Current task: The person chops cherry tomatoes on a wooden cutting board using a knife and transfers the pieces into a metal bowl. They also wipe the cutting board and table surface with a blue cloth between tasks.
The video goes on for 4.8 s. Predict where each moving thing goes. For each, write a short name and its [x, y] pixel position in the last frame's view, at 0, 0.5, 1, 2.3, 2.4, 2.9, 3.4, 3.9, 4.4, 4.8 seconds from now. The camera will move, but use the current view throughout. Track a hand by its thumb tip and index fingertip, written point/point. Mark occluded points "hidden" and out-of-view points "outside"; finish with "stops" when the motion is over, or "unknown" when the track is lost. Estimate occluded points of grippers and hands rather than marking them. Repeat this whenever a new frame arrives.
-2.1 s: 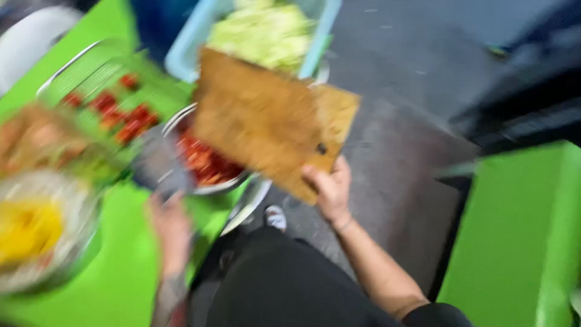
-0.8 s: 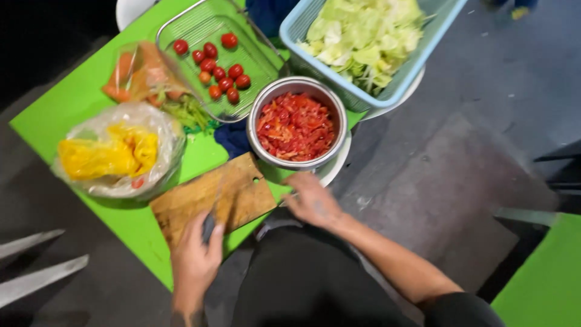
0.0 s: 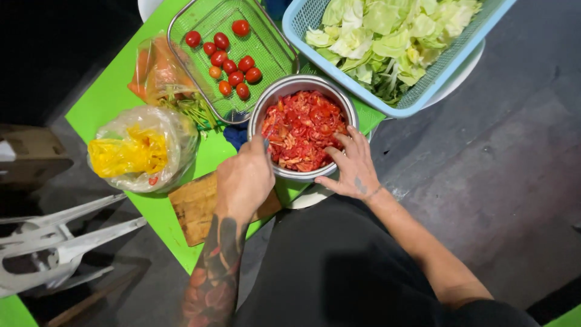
cleaver knife with dark handle: [270, 136] [277, 135] [278, 138] [262, 145] [241, 148] [219, 202] [204, 206] [198, 206] [211, 206] [218, 207]
round metal bowl: [303, 127] [303, 127] [303, 128] [302, 126] [302, 126] [306, 121] [311, 122] [292, 131] stops
left hand: [266, 158]/[262, 145] [270, 168]/[265, 157] [262, 177]/[260, 160] [257, 178]/[249, 161] [241, 191]/[229, 179] [231, 227]/[218, 222] [213, 233]/[202, 225] [205, 232]/[196, 222] [223, 231]/[220, 232] [234, 228]/[229, 235]
right hand: [314, 181]/[327, 150] [313, 179]/[327, 152] [315, 179]/[329, 154] [317, 179]/[330, 155] [315, 179]/[329, 154] [336, 150]/[342, 136] [336, 145]/[347, 145] [277, 122]/[282, 116] [239, 32]/[236, 13] [233, 43]/[229, 32]

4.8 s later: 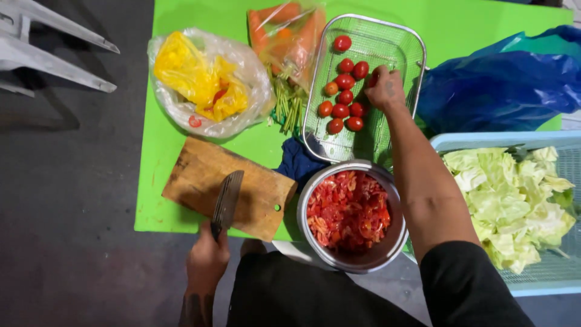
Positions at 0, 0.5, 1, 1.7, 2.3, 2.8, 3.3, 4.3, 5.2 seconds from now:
cleaver knife with dark handle: [227, 200] [229, 198] [220, 195] [210, 191] [219, 197] stops
plump red cherry tomato: [374, 80] [379, 76] [362, 123] [300, 164] hidden hidden hidden hidden hidden
small red cherry tomato: hidden hidden hidden hidden hidden [335, 135] [335, 135] [336, 131] [348, 129]
left hand: [226, 233]/[215, 232] [226, 231]/[216, 228] [209, 225]/[203, 219] [191, 214]/[189, 202] [203, 225]/[200, 221] [204, 225]/[199, 219] [207, 227]/[200, 219] [204, 225]/[197, 216] [207, 221]/[200, 213]
right hand: [368, 89]/[373, 77] [379, 75]/[382, 71] [372, 121]/[358, 110] [288, 169]/[301, 155] [327, 116]/[326, 108] [341, 90]/[350, 70] [366, 78]/[376, 73] [321, 136]/[339, 124] [337, 144]/[340, 124]

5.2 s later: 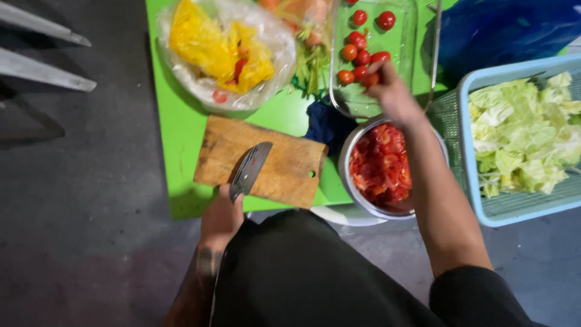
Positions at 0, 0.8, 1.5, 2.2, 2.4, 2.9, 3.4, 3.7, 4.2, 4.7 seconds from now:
cleaver knife with dark handle: [251, 169] [245, 166] [267, 167] [242, 161] [242, 173] [267, 155] [248, 174] [265, 160] [253, 176] [250, 178]
small red cherry tomato: [370, 80] [282, 159] [279, 154] [279, 151] [276, 158] [276, 158] [275, 159] [277, 159] [277, 160] [280, 167]
left hand: [243, 196]/[232, 190] [227, 194]/[223, 181] [250, 194]/[244, 186] [228, 193]/[223, 180] [230, 203]/[225, 187] [251, 182]/[247, 173] [231, 204]/[229, 192] [248, 187]/[246, 177] [235, 205]/[232, 193] [229, 209]/[226, 197]
right hand: [368, 94]/[369, 72] [275, 167]/[282, 159] [274, 163]/[282, 154] [265, 158]/[276, 147] [266, 166]/[276, 150] [267, 167]/[275, 153] [266, 167]/[275, 155] [267, 167]/[277, 153] [269, 169]/[280, 159] [275, 177]/[284, 166]

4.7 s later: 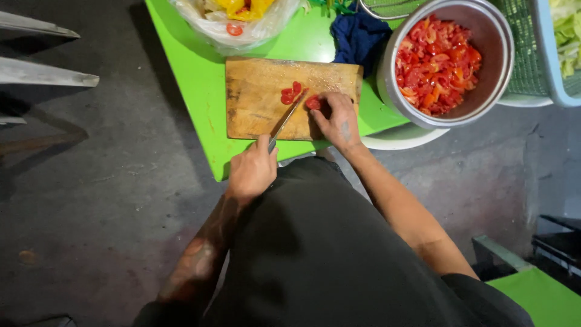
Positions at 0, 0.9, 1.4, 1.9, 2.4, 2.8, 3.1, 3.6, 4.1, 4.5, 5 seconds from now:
wooden cutting board: [293, 99] [293, 99] [293, 99] [293, 99] [293, 99] [293, 99] [293, 99] [293, 99] [293, 99] [290, 105] [288, 121]
cleaver knife with dark handle: [289, 115] [300, 119] [293, 118] [295, 112] [294, 113] [300, 109] [305, 107] [297, 120] [286, 106] [250, 119] [243, 129]
small red cherry tomato: [312, 104] [316, 107] [313, 103] [311, 103] [305, 105] [309, 105] [307, 109] [306, 107] [303, 104] [295, 106] [290, 120]
left hand: [274, 152]/[268, 142] [289, 151]/[283, 141] [279, 149]/[275, 143] [279, 148]/[275, 139] [280, 146]/[277, 142] [285, 142]/[280, 137] [294, 138]/[286, 133] [285, 155]/[280, 143] [278, 145]/[268, 132] [249, 153]/[239, 141] [236, 165]/[227, 151]
right hand: [311, 112]/[319, 97] [313, 112]/[319, 103] [309, 109]/[312, 96] [305, 109]/[310, 96] [304, 110]/[306, 99] [312, 113]/[317, 100] [309, 111]/[313, 104] [309, 112]/[313, 106] [337, 110]/[350, 99] [332, 134]/[352, 124] [337, 153]/[341, 138]

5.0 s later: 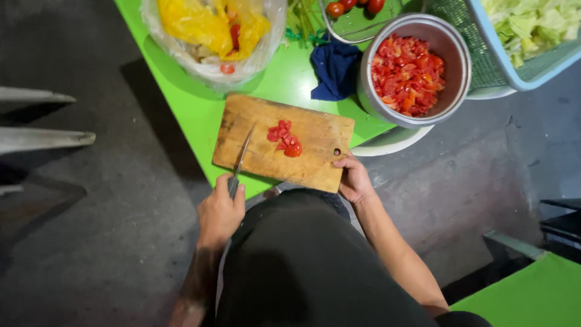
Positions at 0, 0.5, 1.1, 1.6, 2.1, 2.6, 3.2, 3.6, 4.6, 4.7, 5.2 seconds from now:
wooden cutting board: [283, 143] [425, 100] [554, 110] [465, 95] [299, 148] [269, 127] stops
cleaver knife with dark handle: [243, 154] [342, 137] [411, 68] [265, 123] [221, 158] [246, 153] [251, 152] [251, 149] [250, 142] stops
dark blue cloth: [335, 70] [335, 70] [335, 70] [335, 70] [335, 70] [334, 66] [308, 64] [301, 62] [328, 121] [326, 113] [325, 112]
small red cherry tomato: [285, 139] [428, 96] hidden hidden hidden hidden hidden hidden hidden hidden hidden
left hand: [242, 188]/[231, 176] [346, 161]/[341, 136] [399, 100]/[388, 91] [266, 164]/[256, 157] [228, 199]/[213, 190] [250, 189]/[237, 177] [258, 186]/[238, 175] [262, 180]/[236, 173] [222, 151]/[192, 150] [222, 149]/[191, 149] [222, 150]/[194, 154]
right hand: [333, 164]/[334, 150] [469, 168]/[475, 145] [541, 171]/[574, 156] [533, 148]/[561, 110] [349, 149]/[343, 140] [329, 95]/[338, 69] [300, 76]/[303, 49] [303, 69]/[299, 54] [314, 138]/[325, 117] [312, 129]/[323, 109] [318, 129]/[326, 108]

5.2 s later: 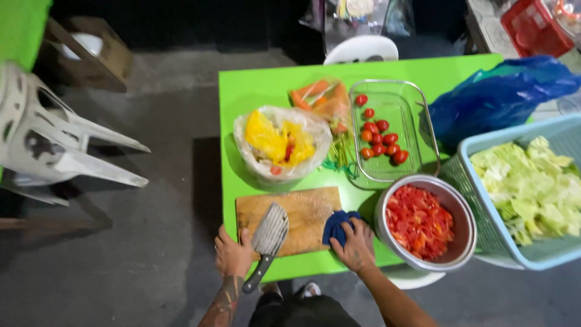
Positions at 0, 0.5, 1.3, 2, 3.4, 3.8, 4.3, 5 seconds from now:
cleaver knife with dark handle: [270, 233] [270, 233] [270, 233] [270, 233] [270, 233] [273, 230] [316, 230] [448, 208]
round metal bowl: [426, 223] [426, 223] [426, 223] [426, 223] [426, 223] [433, 219] [439, 222] [458, 230]
left hand: [245, 231]/[222, 226] [246, 230]/[224, 228] [246, 230]/[223, 227] [247, 229]/[224, 228] [243, 231]/[223, 229] [269, 258]/[253, 243] [325, 250]/[311, 233] [449, 223]/[436, 210]
right hand: [331, 240]/[342, 224] [331, 239]/[342, 223] [334, 237]/[343, 223] [333, 236]/[342, 224] [426, 292]/[436, 291] [451, 252]/[452, 260] [450, 253]/[455, 256] [462, 257]/[462, 262]

